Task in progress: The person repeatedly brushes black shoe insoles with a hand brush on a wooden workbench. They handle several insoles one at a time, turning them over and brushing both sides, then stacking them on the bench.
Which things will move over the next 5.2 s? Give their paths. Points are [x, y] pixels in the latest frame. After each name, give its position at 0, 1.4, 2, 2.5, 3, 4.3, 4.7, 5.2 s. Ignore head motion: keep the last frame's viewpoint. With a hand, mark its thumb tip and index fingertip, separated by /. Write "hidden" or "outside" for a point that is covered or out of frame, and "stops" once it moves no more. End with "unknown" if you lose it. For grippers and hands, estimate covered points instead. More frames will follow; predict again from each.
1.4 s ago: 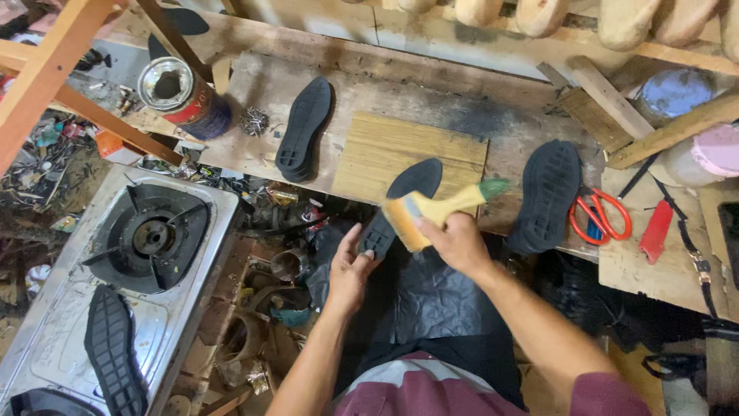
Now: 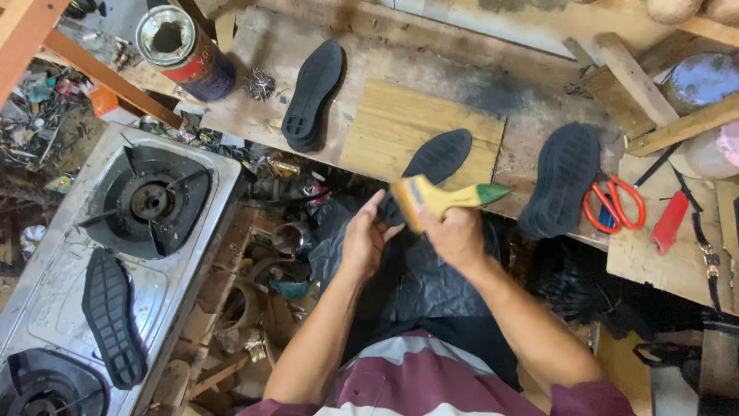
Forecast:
yellow paintbrush with green tip: [443, 200] [412, 208] [413, 238] [419, 228] [389, 255] [503, 172] [397, 191] [380, 232]
black shoe insole: [425, 173] [403, 188] [411, 196] [415, 201] [405, 206] [405, 207] [389, 206] [391, 202]
left hand: [369, 207]/[383, 192] [349, 232]/[350, 213] [355, 233]/[356, 210] [349, 236]/[356, 218] [328, 230]/[358, 218] [370, 260]/[365, 238] [348, 239]/[358, 229] [322, 240]/[356, 234]
right hand: [420, 212]/[426, 213] [397, 215]/[414, 212] [391, 256]/[401, 256] [385, 238]/[397, 240] [367, 262]/[376, 249] [467, 178]/[468, 174] [390, 209]/[396, 201] [367, 253]/[372, 244]

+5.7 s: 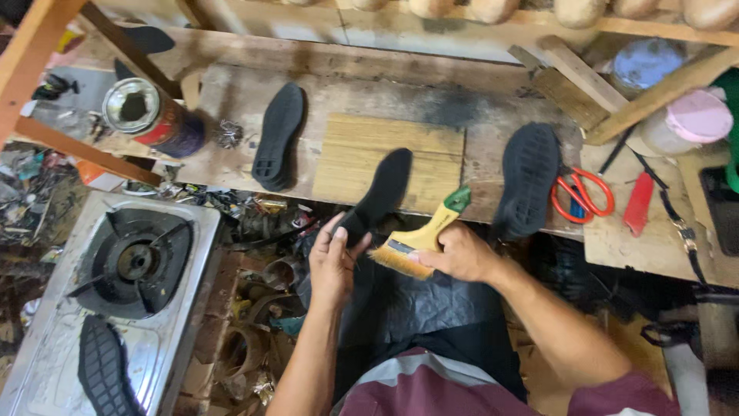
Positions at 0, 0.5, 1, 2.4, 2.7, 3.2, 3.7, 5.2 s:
yellow paintbrush with green tip: [424, 237] [427, 291] [425, 291] [438, 155] [451, 156] [418, 199] [394, 250] [390, 230]
black shoe insole: [378, 199] [480, 141] [515, 175] [514, 188] stops
black shoe insole: [277, 132] [277, 132] [277, 132] [375, 209] [378, 207] [391, 204] [397, 202] [384, 206]
left hand: [341, 230]/[346, 214] [469, 190]/[463, 161] [524, 243]/[527, 209] [344, 248]/[340, 225] [349, 244]/[346, 221] [361, 244]/[357, 221] [343, 234]/[358, 221] [321, 239]/[345, 222]
right hand: [420, 259]/[415, 244] [412, 305]/[422, 307] [407, 297]/[428, 301] [411, 169]/[420, 171] [423, 172]/[429, 174] [397, 208]/[404, 209] [380, 255]/[383, 242] [366, 243]/[370, 230]

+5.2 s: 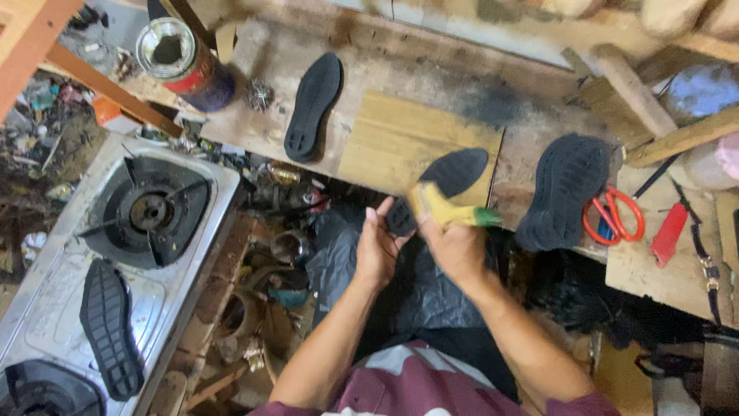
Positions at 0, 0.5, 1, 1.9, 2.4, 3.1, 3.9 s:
yellow paintbrush with green tip: [450, 213] [447, 183] [425, 207] [481, 181] [411, 205] [430, 189] [457, 167]
black shoe insole: [436, 187] [422, 201] [425, 201] [408, 204] [409, 200] [416, 194] [412, 203]
left hand: [368, 212]/[392, 199] [383, 223]/[388, 209] [382, 229]/[385, 214] [371, 228]/[382, 222] [375, 233]/[377, 219] [377, 228]/[385, 212] [376, 235]/[379, 220]
right hand: [422, 222]/[426, 210] [433, 201]/[446, 203] [417, 225]/[437, 230] [450, 189]/[452, 178] [419, 219]/[429, 219] [421, 201]/[425, 189] [450, 184]/[452, 178]

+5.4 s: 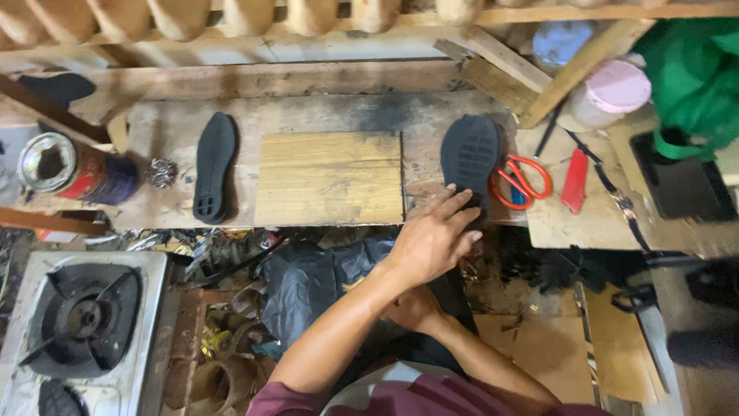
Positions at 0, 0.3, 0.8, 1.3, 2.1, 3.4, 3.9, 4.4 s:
yellow paintbrush with green tip: [358, 283] [381, 287] [372, 283] [360, 162] [331, 192] [305, 269] [339, 184] [288, 254]
black shoe insole: [214, 165] [214, 165] [230, 186] [316, 220] [315, 220] [325, 213] [322, 228] [324, 218]
left hand: [473, 238]/[473, 213] [286, 202]/[272, 174] [230, 222]/[201, 205] [291, 274]/[280, 249] [290, 272]/[283, 248] [258, 261]/[289, 240] [283, 269]/[289, 253] [260, 267]/[286, 249]
right hand: [376, 302]/[381, 287] [370, 302]/[384, 296] [360, 298]/[379, 297] [336, 178]/[353, 175] [312, 219]/[327, 222] [298, 283]/[311, 277] [330, 203]/[345, 204] [290, 273]/[302, 267]

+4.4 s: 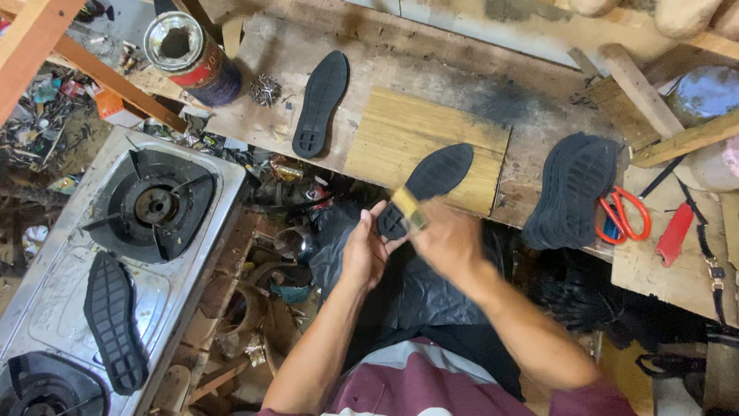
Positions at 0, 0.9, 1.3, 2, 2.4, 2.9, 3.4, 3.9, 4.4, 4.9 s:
yellow paintbrush with green tip: [410, 209] [458, 223] [486, 193] [431, 203] [428, 204] [431, 227] [460, 272] [475, 277] [449, 266] [442, 265]
black shoe insole: [426, 187] [417, 193] [403, 207] [415, 198] [417, 194] [419, 195] [482, 156] [578, 184] [568, 189] [568, 189]
black shoe insole: [320, 103] [320, 103] [320, 103] [320, 103] [320, 103] [320, 103] [320, 103] [320, 103] [324, 105] [383, 158]
left hand: [363, 214]/[386, 205] [392, 242]/[380, 207] [363, 214]/[384, 219] [366, 222]/[380, 214] [370, 218]/[384, 206] [375, 222]/[379, 208] [488, 212]/[497, 181] [608, 252]/[611, 233] [342, 149]/[317, 124] [369, 199]/[358, 173]
right hand: [406, 228]/[420, 226] [436, 237]/[439, 227] [459, 202]/[461, 197] [415, 214]/[423, 225] [418, 216]/[419, 206] [423, 244]/[428, 235] [446, 280]/[461, 290] [452, 284]/[463, 293] [438, 274]/[455, 283] [430, 273]/[445, 279]

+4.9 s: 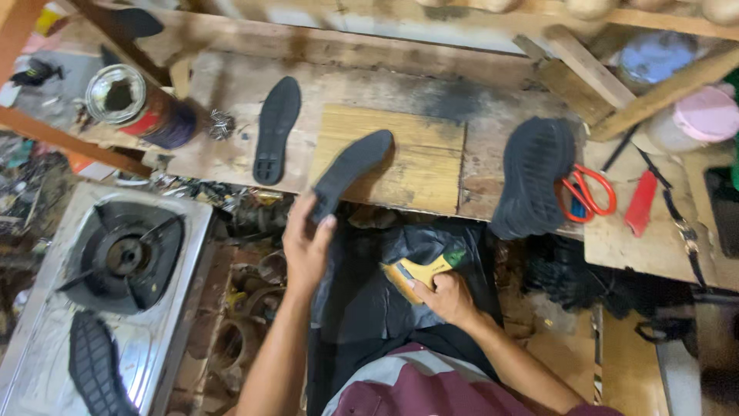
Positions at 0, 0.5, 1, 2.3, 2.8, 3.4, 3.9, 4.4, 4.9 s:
yellow paintbrush with green tip: [421, 273] [394, 204] [393, 188] [376, 248] [399, 220] [394, 177] [412, 166] [395, 249] [435, 189]
black shoe insole: [346, 173] [377, 194] [376, 192] [393, 189] [392, 193] [382, 206] [386, 203] [394, 194] [368, 197]
left hand: [330, 221]/[315, 197] [339, 242]/[337, 223] [339, 237]/[339, 220] [320, 232]/[347, 218] [320, 232]/[348, 216] [352, 241]/[349, 222] [354, 240]/[352, 221] [353, 239]/[351, 221] [327, 235]/[344, 236]
right hand: [410, 283]/[427, 287] [384, 216]/[400, 218] [387, 193]/[390, 183] [369, 253]/[372, 237] [369, 244]/[371, 235] [387, 189]/[399, 190] [388, 189]/[409, 197] [386, 249]/[393, 241] [404, 204]/[407, 203]

